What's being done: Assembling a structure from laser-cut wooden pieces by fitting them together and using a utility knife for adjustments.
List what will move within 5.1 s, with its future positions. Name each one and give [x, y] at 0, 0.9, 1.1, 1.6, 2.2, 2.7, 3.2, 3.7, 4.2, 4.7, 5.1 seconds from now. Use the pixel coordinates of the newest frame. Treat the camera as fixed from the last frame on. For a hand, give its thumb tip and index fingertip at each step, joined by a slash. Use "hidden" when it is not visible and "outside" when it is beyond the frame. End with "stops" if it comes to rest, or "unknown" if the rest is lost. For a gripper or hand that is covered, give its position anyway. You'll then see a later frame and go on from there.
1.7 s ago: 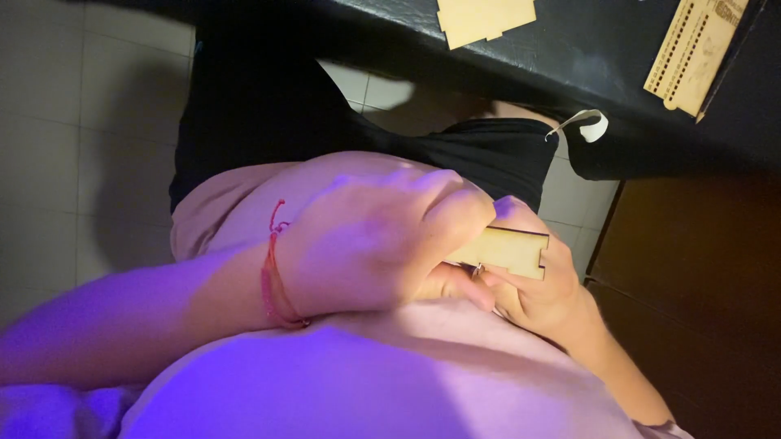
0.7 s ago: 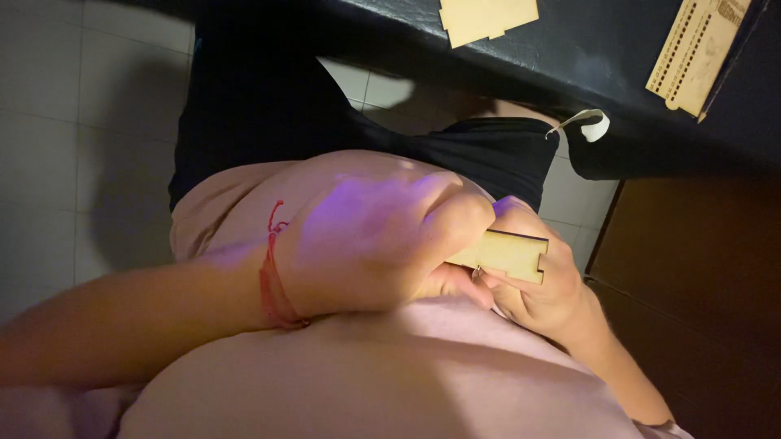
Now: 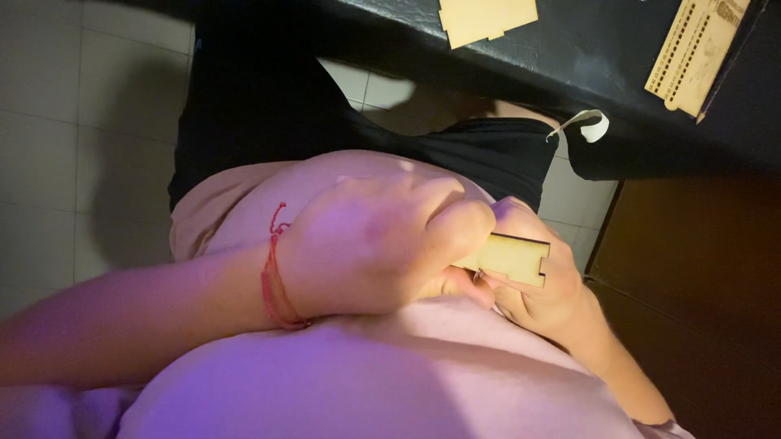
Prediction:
narrow notched wooden strip: [495, 256] [495, 259] [494, 256] [493, 252] [492, 251] [494, 254] [482, 246] [476, 227] [476, 223] [467, 224] [473, 228]
yellow utility knife: [477, 277] [475, 279] [476, 276] [479, 274] [480, 275] [481, 277] [480, 271] [487, 247] [485, 242] [475, 243] [478, 248]
left hand: [489, 286]/[449, 235] [483, 273]/[440, 247] [479, 277]/[449, 241] [485, 282]/[452, 238] [491, 289]/[447, 237] [467, 262]/[452, 238] [487, 297]/[444, 231] [478, 270]/[439, 231] [480, 266]/[445, 217] [476, 266]/[443, 220] [479, 261]/[440, 221]
right hand: [486, 270]/[477, 260] [485, 268]/[475, 262] [488, 271]/[477, 265] [487, 274]/[498, 274] [491, 276]/[484, 265] [485, 267]/[490, 266] [489, 286]/[469, 262] [494, 246]/[490, 238] [492, 244]/[490, 246] [480, 247]/[501, 267] [483, 254]/[480, 253]

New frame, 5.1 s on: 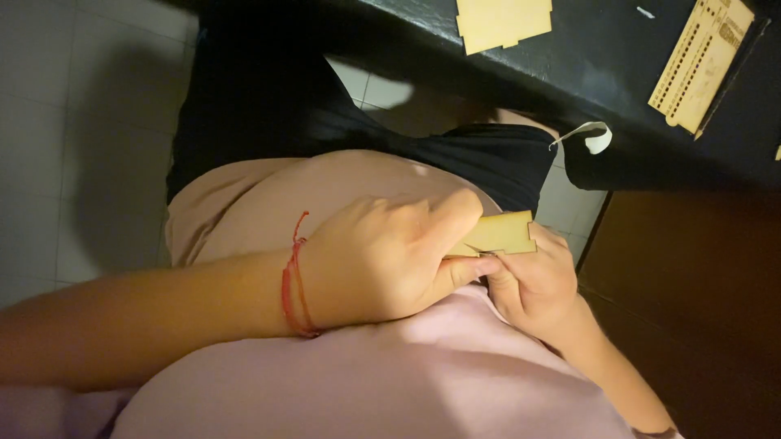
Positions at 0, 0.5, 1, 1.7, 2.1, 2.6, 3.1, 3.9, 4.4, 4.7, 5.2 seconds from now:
narrow notched wooden strip: [486, 234] [484, 247] [506, 182] outside outside outside outside outside outside outside outside
plain rectangular wooden panel with tabs: [504, 19] [504, 19] [504, 19] [504, 19] [504, 19] [504, 19] [504, 19] outside outside outside outside
yellow utility knife: [483, 254] hidden hidden [676, 17] [668, 50] [648, 37] [633, 27] [680, 1] stops
left hand: [492, 267]/[452, 226] [491, 283]/[448, 236] [527, 238]/[487, 173] outside outside [546, 64]/outside outside outside outside outside outside
right hand: [492, 260]/[487, 259] [491, 277]/[477, 261] [528, 235]/[505, 215] [682, 17]/outside [713, 48]/[684, 5] [667, 91]/[641, 43] outside outside outside outside outside

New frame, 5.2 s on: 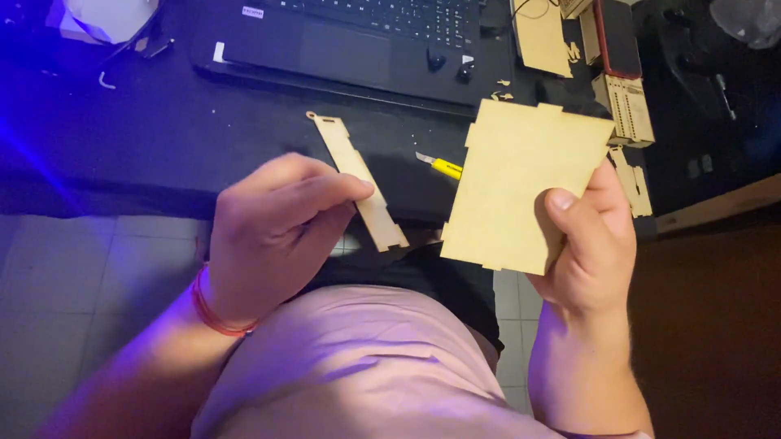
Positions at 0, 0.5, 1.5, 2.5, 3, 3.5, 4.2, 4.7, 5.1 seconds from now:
narrow notched wooden strip: [358, 183] [367, 201] [421, 179] [423, 169] [429, 170] [430, 184] [405, 204] [409, 207] [403, 218]
plain rectangular wooden panel with tabs: [522, 187] [647, 244] [454, 250] [476, 212] [483, 210] [484, 225] [462, 223] [467, 226] [461, 234]
left hand: [349, 194]/[367, 193] [325, 227]/[354, 215] [407, 212]/[397, 199] [392, 203]/[411, 158] [397, 211]/[420, 165] [402, 228]/[423, 183] [401, 214]/[417, 194] [407, 219]/[419, 198] [400, 231]/[426, 198]
right hand: [555, 197]/[552, 138] [628, 217]/[578, 250] [454, 283]/[450, 277] [467, 244]/[476, 195] [473, 242]/[489, 191] [467, 255]/[472, 214] [454, 247]/[455, 201] [459, 252]/[456, 208] [457, 255]/[450, 207]

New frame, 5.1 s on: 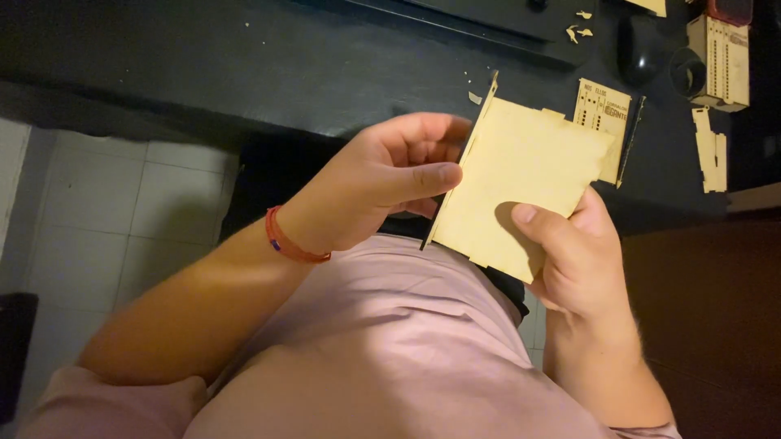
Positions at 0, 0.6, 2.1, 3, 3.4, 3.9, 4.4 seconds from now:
narrow notched wooden strip: [461, 160] [453, 175] [450, 221] [367, 67] [374, 80] [366, 75] [374, 75]
plain rectangular wooden panel with tabs: [520, 187] [509, 189] [493, 272] [405, 79] [402, 89] [407, 91] [413, 92]
left hand: [461, 173]/[488, 140] [457, 185]/[479, 152] [440, 209]/[511, 191] [378, 63]/[359, 55] [376, 62]/[362, 82] [370, 62]/[358, 75] [374, 58]/[364, 72]
right hand: [515, 209]/[510, 155] [498, 206]/[492, 157] [481, 234]/[507, 207] [404, 85]/[451, 27] [405, 116]/[441, 64] [411, 146]/[421, 110] [415, 140]/[419, 116]

